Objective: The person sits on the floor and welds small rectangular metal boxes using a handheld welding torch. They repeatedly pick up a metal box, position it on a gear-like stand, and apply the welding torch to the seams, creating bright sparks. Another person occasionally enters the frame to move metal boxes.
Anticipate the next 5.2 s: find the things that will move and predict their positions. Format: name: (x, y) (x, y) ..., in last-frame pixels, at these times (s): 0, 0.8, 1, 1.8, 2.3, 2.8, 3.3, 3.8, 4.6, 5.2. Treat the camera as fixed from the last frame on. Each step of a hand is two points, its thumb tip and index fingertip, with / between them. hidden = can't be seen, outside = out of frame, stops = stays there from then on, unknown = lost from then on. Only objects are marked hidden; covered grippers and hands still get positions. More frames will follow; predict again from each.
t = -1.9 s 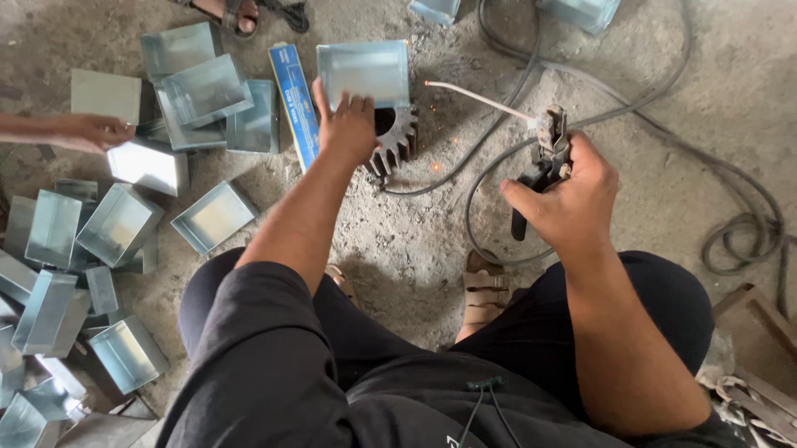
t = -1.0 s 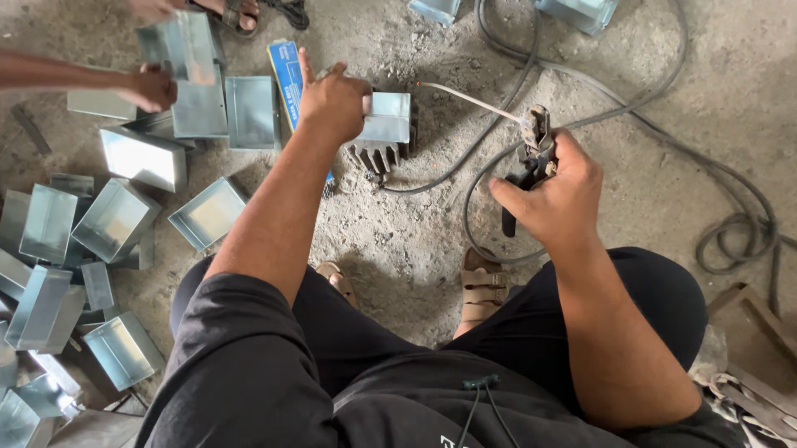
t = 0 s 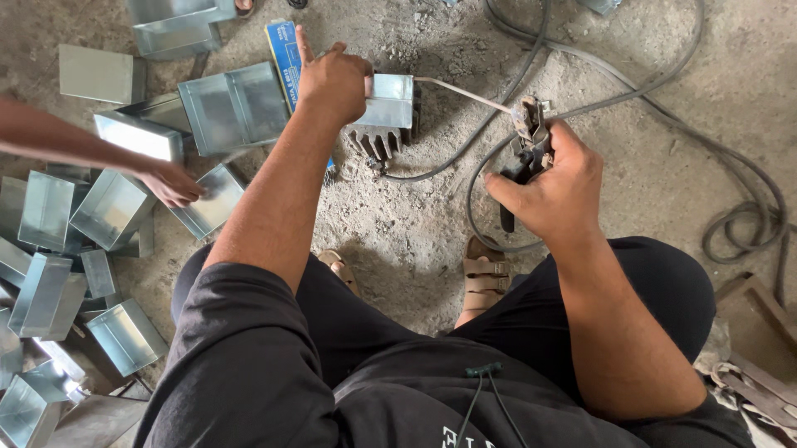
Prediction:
welding electrode holder with rod: (527, 152) (533, 144) (529, 144) (574, 131) (597, 124) (578, 118) (556, 122) (525, 111) (517, 117) (522, 126)
rectangular sheet-metal box: (382, 101) (383, 98) (379, 98) (378, 143) outside outside stops
rectangular sheet-metal box: hidden hidden hidden hidden hidden (162, 149) (162, 149) (157, 148) (170, 142) (185, 140)
left hand: (349, 93)/(368, 87) (350, 87)/(347, 53) (350, 89)/(363, 77) (352, 128)/(370, 121) (375, 26)/(367, 14) (278, 137)/(268, 134) (247, 145)/(212, 140) (253, 167)/(239, 168) (233, 163)/(221, 158) (222, 102)/(209, 98)
right hand: (492, 171)/(528, 150) (503, 163)/(528, 143) (496, 162)/(531, 146) (525, 135)/(570, 121) (549, 123)/(596, 110) (538, 119)/(582, 94) (520, 126)/(557, 104) (488, 122)/(519, 100) (481, 129)/(511, 109) (483, 132)/(517, 110)

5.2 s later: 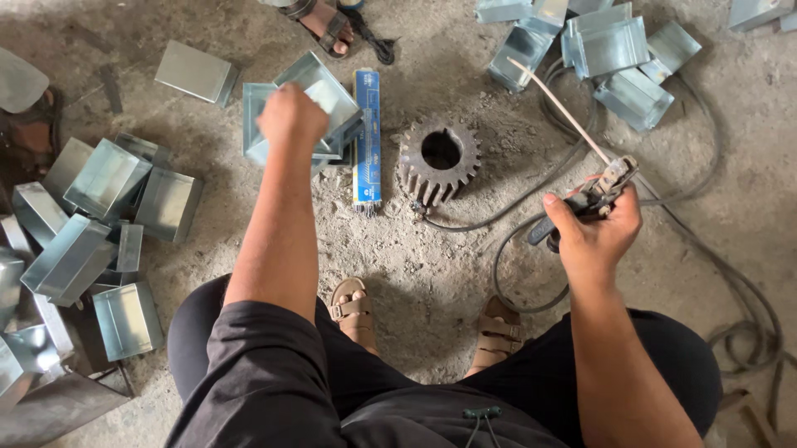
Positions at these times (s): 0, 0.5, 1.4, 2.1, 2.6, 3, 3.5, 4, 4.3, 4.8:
welding electrode holder with rod: (588, 199) (613, 205) (600, 212) (576, 213) (577, 210) (576, 208) stops
rectangular sheet-metal box: (281, 131) (431, 158) (435, 156) (443, 132) (449, 124) stops
left hand: (310, 106)/(298, 98) (400, 167)/(402, 158) (408, 135)/(425, 117) (415, 139)/(426, 108) (422, 131)/(429, 98) (407, 119)/(410, 97) (419, 135)/(416, 100) (420, 136)/(426, 103) (419, 129)/(419, 108) (417, 133)/(422, 99)
right hand: (551, 195)/(587, 184) (571, 203)/(613, 190) (559, 212)/(596, 203) (543, 223)/(576, 217) (543, 216)/(575, 207) (552, 219)/(574, 212) (545, 213)/(576, 199) (541, 213)/(569, 204) (545, 216)/(571, 206) (543, 209)/(577, 201)

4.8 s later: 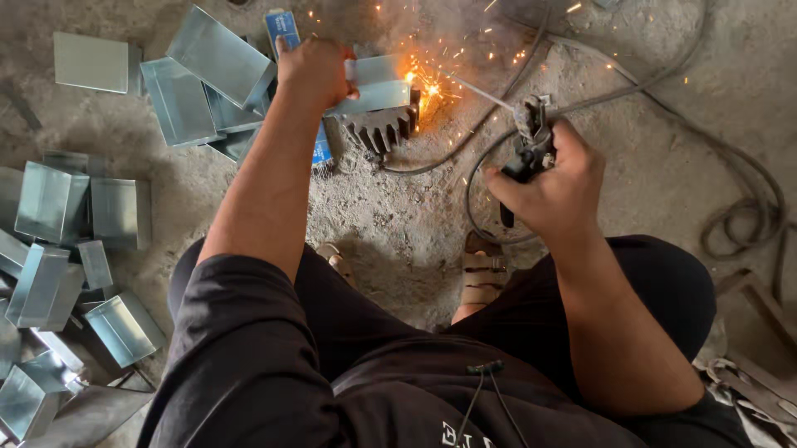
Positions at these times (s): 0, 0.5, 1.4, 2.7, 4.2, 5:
welding electrode holder with rod: (527, 149) (524, 150) (543, 144) (522, 147) (545, 133) (525, 146)
left hand: (355, 101)/(352, 61) (352, 88)/(349, 66) (345, 94)/(342, 86) (359, 86)/(367, 66) (349, 88)/(351, 63) (360, 94)/(366, 61)
right hand: (493, 163)/(529, 146) (495, 167)/(519, 144) (507, 157)/(538, 143) (491, 160)/(520, 139) (510, 144)/(544, 138) (494, 159)/(527, 143)

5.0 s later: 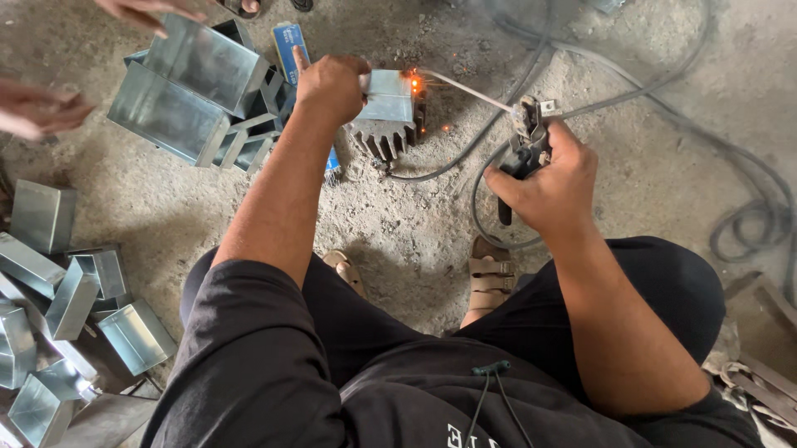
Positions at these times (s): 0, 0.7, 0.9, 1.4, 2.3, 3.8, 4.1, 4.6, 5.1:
welding electrode holder with rod: (523, 149) (522, 146) (523, 147) (538, 143) (548, 139) (531, 152) (531, 151) (530, 147) (538, 145)
left hand: (363, 104)/(368, 72) (362, 100)/(360, 76) (359, 92)/(363, 77) (364, 96)/(359, 87) (346, 118)/(349, 101) (357, 93)/(367, 69) (354, 91)/(365, 73) (357, 85)/(361, 75) (358, 85)/(364, 60)
right hand: (493, 163)/(524, 146) (493, 165)/(523, 148) (496, 163)/(522, 148) (508, 154)/(538, 147) (511, 153)/(549, 149) (499, 168)/(530, 146) (501, 166)/(530, 154) (503, 168)/(528, 147) (506, 159)/(539, 151)

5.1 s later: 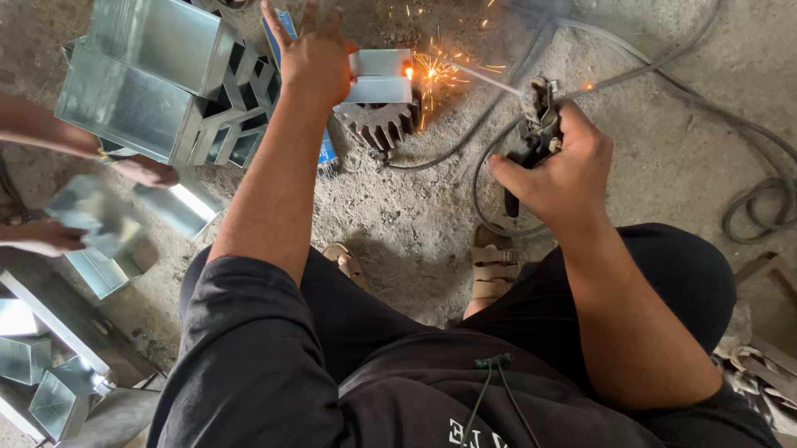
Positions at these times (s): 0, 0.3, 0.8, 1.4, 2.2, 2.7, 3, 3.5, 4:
welding electrode holder with rod: (533, 134) (547, 131) (544, 130) (521, 137) (523, 130) (537, 125) (554, 122) (606, 103) (600, 121)
rectangular sheet-metal box: (377, 76) (359, 48) (362, 82) (379, 83) (382, 75) (376, 80) (376, 94) outside outside
left hand: (348, 79)/(353, 52) (368, 108)/(366, 72) (354, 96)/(357, 55) (357, 90)/(363, 73) (347, 76)/(345, 58) (354, 80)/(357, 64) (350, 99)/(354, 76) outside (245, 44)/(233, 39)
right hand: (500, 151)/(534, 141) (510, 146)/(544, 135) (510, 147)/(548, 135) (490, 153)/(524, 135) (497, 151)/(523, 135) (502, 139)/(538, 128) (508, 131)/(552, 113) (556, 104)/(604, 92) (633, 86)/(609, 91)

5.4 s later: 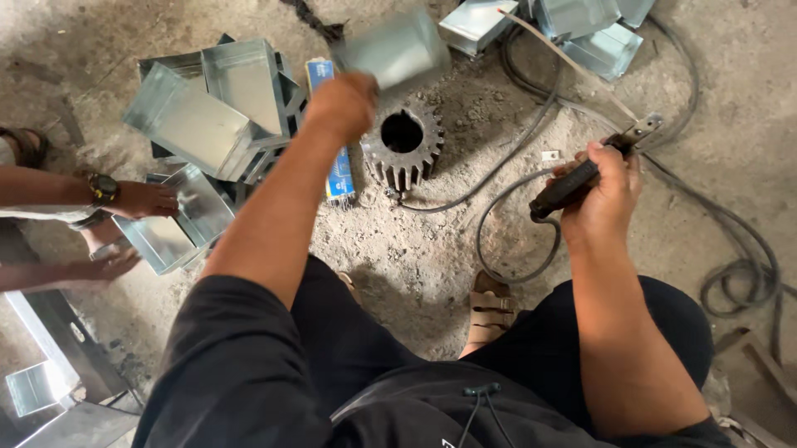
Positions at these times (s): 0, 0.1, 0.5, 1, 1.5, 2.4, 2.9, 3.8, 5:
welding electrode holder with rod: (590, 172) (595, 172) (592, 171) (577, 159) (567, 164) (549, 167) (549, 167) (561, 161) (557, 160)
rectangular sheet-metal box: (392, 55) (409, 122) (405, 144) (407, 124) (412, 118) (421, 103) (421, 102) (422, 100) (425, 107)
left hand: (366, 98)/(368, 92) (378, 152)/(387, 144) (403, 141)/(390, 119) (381, 120)/(384, 100) (387, 126)/(394, 107) (397, 110)/(384, 88) (399, 108)/(385, 84) (395, 107)/(393, 36) (399, 116)/(397, 99)
right hand: (598, 148)/(604, 144) (601, 148)/(609, 146) (591, 153)/(609, 144) (546, 163)/(577, 149) (535, 176)/(567, 152) (522, 179)/(545, 162) (524, 178)/(546, 160) (532, 170)/(559, 150) (532, 169)/(557, 151)

